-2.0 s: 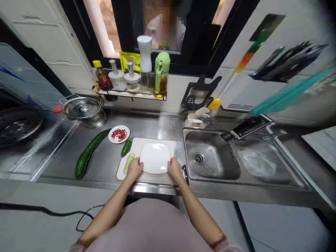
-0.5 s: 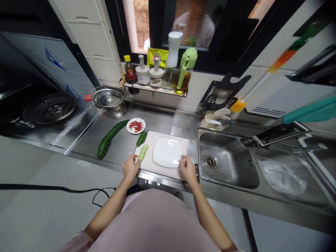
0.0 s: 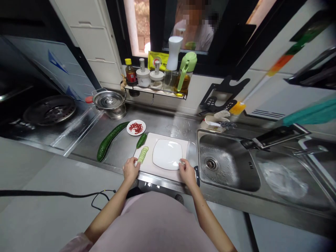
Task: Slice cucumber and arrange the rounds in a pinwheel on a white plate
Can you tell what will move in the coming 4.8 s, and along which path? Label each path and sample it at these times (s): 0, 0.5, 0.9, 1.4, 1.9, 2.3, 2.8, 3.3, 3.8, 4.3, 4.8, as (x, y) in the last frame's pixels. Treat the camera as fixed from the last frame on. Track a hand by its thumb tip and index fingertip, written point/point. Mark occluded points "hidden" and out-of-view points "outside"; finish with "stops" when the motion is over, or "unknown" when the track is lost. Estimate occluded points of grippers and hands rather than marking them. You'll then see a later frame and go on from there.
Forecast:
thin cucumber slice: hidden hidden (140, 162) (155, 158) (170, 146) (169, 148) stops
left hand: (139, 162)/(137, 160) (139, 163)/(138, 160) (139, 163)/(138, 162) (155, 154)/(153, 154) (171, 146)/(169, 143) (169, 145)/(168, 148) (170, 148)/(167, 145) (171, 147)/(167, 142) (170, 148)/(167, 144) (168, 146)/(168, 141) (166, 145)/(168, 141)
right hand: (181, 163)/(180, 161) (180, 165)/(178, 162) (179, 165)/(177, 163) (176, 161)/(173, 159) (173, 145)/(171, 147) (172, 146)/(171, 148) (171, 149)/(170, 150) (171, 149)/(170, 151) (171, 151)/(169, 152) (172, 149)/(169, 149) (172, 147)/(171, 147)

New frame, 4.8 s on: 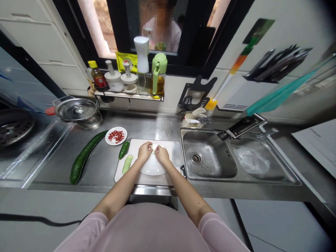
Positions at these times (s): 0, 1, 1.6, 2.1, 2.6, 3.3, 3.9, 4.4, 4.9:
thin cucumber slice: hidden hidden hidden hidden hidden (125, 171) (124, 171) (135, 166) (149, 159)
left hand: (150, 149)/(152, 144) (151, 147)/(152, 145) (151, 147)/(152, 145) (151, 147)/(152, 145) (141, 146)/(141, 143) (119, 166)/(120, 163) (124, 172)/(122, 171) unknown
right hand: (157, 150)/(156, 150) (154, 153)/(154, 151) (155, 153)/(155, 151) (155, 152)/(154, 150) (164, 152)/(163, 150) (168, 161)/(167, 159) (168, 162)/(166, 161) (161, 159)/(160, 158) (152, 156)/(151, 158)

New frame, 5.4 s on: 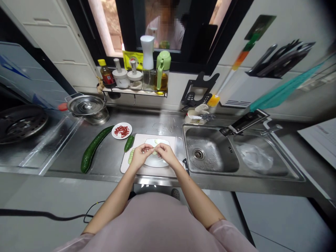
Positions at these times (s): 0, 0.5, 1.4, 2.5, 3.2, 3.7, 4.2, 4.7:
thin cucumber slice: (155, 151) (156, 151) (157, 157) (158, 147) (156, 141) stops
left hand: (154, 149)/(152, 148) (153, 150)/(153, 150) (156, 155)/(158, 158) (157, 148)/(155, 146) (154, 144)/(154, 142) stops
right hand: (156, 149)/(156, 151) (156, 149)/(157, 151) (159, 155)/(160, 157) (158, 149)/(161, 150) (159, 143)/(159, 143) (160, 141)/(158, 142) stops

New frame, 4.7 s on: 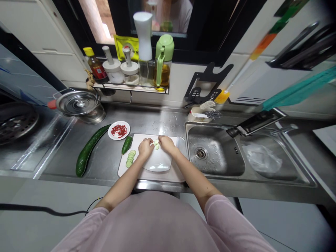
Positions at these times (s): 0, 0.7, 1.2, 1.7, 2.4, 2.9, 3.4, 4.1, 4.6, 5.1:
thin cucumber slice: hidden hidden hidden hidden (129, 166) (129, 166) (129, 166) (129, 166) (129, 164) (139, 160)
left hand: (152, 144)/(153, 143) (155, 143)/(154, 144) (155, 143)/(154, 144) (154, 143)/(153, 143) (150, 152)/(151, 150) (136, 164)/(137, 161) (125, 165)/(124, 161) (130, 164)/(127, 164) (130, 165)/(128, 164) (138, 157)/(138, 154)
right hand: (160, 142)/(159, 141) (161, 144)/(163, 141) (162, 143)/(163, 141) (166, 141)/(167, 142) (166, 148)/(165, 146) (174, 156)/(172, 154) (174, 160)/(172, 158) (174, 161)/(172, 160) (173, 161)/(171, 160) (170, 158)/(168, 158)

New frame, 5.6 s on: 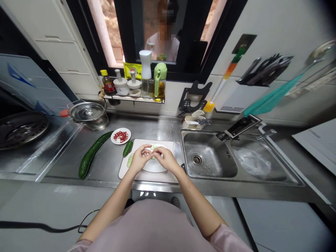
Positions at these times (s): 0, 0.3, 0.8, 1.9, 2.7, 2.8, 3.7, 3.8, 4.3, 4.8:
thin cucumber slice: (152, 153) (155, 151) (155, 147) (155, 147) (163, 155) stops
left hand: (154, 153)/(151, 146) (149, 148)/(149, 149) (155, 145)/(154, 143) (156, 148)/(152, 141) (162, 157)/(162, 152) stops
right hand: (154, 153)/(153, 154) (158, 148)/(156, 150) (158, 148)/(155, 148) (157, 149)/(157, 153) (165, 158)/(165, 160) (165, 158)/(165, 160) (166, 161)/(165, 158) stops

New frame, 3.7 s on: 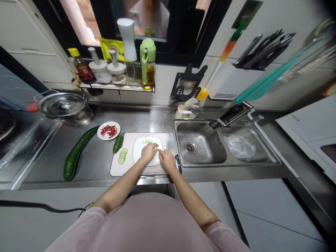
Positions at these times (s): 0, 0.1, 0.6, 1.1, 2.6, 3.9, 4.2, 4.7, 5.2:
left hand: (157, 149)/(158, 146) (157, 149)/(158, 146) (156, 148)/(157, 146) (156, 148)/(156, 146) (155, 150)/(155, 148) (119, 161)/(116, 160) (119, 161)/(116, 161) (121, 162)/(118, 161) (121, 161)/(119, 162)
right hand: (160, 154)/(159, 150) (160, 154)/(158, 150) (159, 154)/(158, 150) (159, 153)/(158, 150) (164, 151)/(162, 147) (167, 155)/(165, 152) stops

